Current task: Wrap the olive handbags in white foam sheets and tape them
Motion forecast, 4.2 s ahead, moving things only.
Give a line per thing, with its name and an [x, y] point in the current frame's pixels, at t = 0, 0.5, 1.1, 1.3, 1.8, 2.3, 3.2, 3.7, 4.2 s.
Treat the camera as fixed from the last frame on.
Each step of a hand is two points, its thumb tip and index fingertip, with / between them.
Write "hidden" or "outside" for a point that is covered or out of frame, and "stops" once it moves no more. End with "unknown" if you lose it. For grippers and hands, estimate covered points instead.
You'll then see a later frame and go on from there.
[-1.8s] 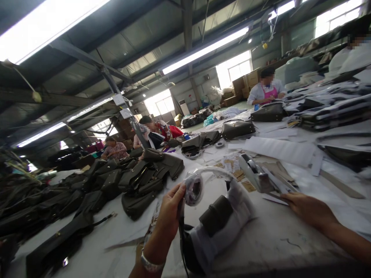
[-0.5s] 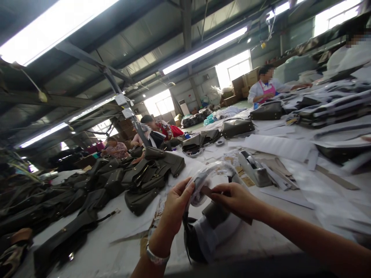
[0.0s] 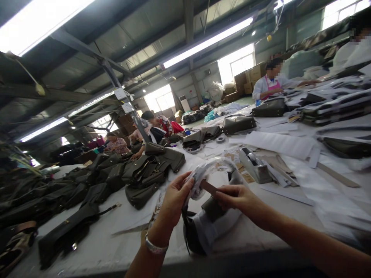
olive handbag: [212, 216] [214, 215] [212, 217] [212, 217] [215, 216] [218, 217] [219, 214] [216, 209] [217, 202]
brown and white paper strip: [219, 195] [207, 189] [197, 179] [207, 186] [199, 182] [202, 186] [202, 185] [202, 184] [199, 183]
left hand: [195, 178]/[195, 172] [199, 182]/[199, 175] [199, 182]/[178, 165] [198, 181]/[178, 166] [204, 186]/[201, 178] [202, 189]/[206, 187] [199, 199]/[200, 177] [202, 190]/[197, 178] [198, 188]/[193, 177]
right hand: [215, 193]/[212, 199] [208, 187]/[200, 185] [205, 181]/[200, 186] [213, 175]/[204, 182] [207, 188]/[201, 184] [208, 189]/[205, 189] [205, 188]/[203, 184] [217, 184]/[213, 185] [255, 155]/[259, 162]

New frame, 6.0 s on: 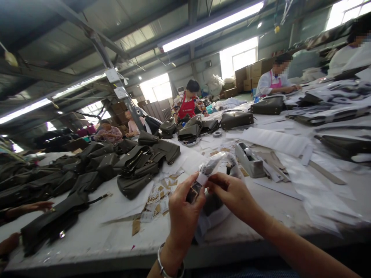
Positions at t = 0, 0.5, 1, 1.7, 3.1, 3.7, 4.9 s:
olive handbag: [213, 205] [214, 203] [217, 204] [203, 196] stops
brown and white paper strip: [202, 179] [203, 179] [206, 181] [198, 170] hidden hidden hidden
brown and white hang tag with string: hidden hidden hidden [160, 195] [180, 159] [224, 196] [214, 202]
left hand: [200, 189]/[198, 174] [202, 188]/[199, 174] [208, 191]/[205, 176] [161, 200]/[162, 198] [174, 150]/[177, 156] [218, 185]/[216, 182] [213, 179]/[213, 173]
right hand: [208, 183]/[203, 183] [205, 179]/[206, 180] [207, 180]/[207, 182] [223, 201]/[221, 192] [192, 175]/[189, 167] [225, 182]/[214, 180] [224, 215]/[218, 207]

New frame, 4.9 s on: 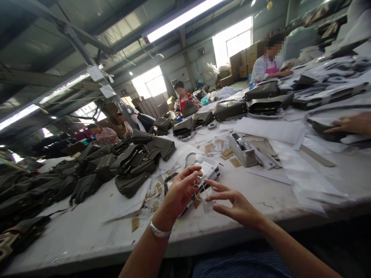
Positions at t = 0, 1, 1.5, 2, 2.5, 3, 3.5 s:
olive handbag: [194, 185] [194, 185] [194, 185] [177, 183] [186, 208] [195, 219] [202, 222]
brown and white paper strip: hidden hidden hidden hidden [183, 177] [193, 184] hidden
brown and white hang tag with string: [200, 196] [189, 176] [179, 174] [182, 173] [186, 190] [197, 197] [193, 203]
left hand: [198, 174]/[199, 168] [178, 166]/[182, 161] [157, 166]/[159, 165] [167, 173]/[169, 174] [181, 191]/[185, 183] [179, 200]/[181, 193] [186, 205]/[183, 186]
right hand: [212, 207]/[206, 200] [196, 184]/[193, 170] [175, 165]/[176, 169] [175, 169]/[176, 173] [183, 189]/[187, 198] [193, 198]/[194, 195] [202, 207]/[196, 198]

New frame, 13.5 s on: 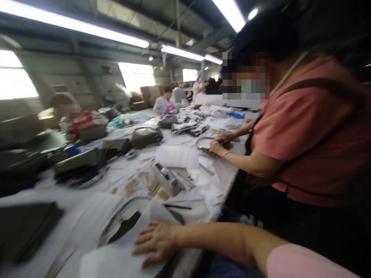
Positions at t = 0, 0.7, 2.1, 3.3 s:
olive handbag: [136, 243] [141, 262] stops
white foam sheet: [128, 251] [134, 265] [133, 260] [138, 256]
left hand: [181, 209]/[176, 201] outside [140, 276]/[137, 254] outside/[140, 260]
right hand: [146, 266]/[136, 273] [149, 277]/[127, 265] [149, 274]/[130, 262] [152, 264]/[146, 270]

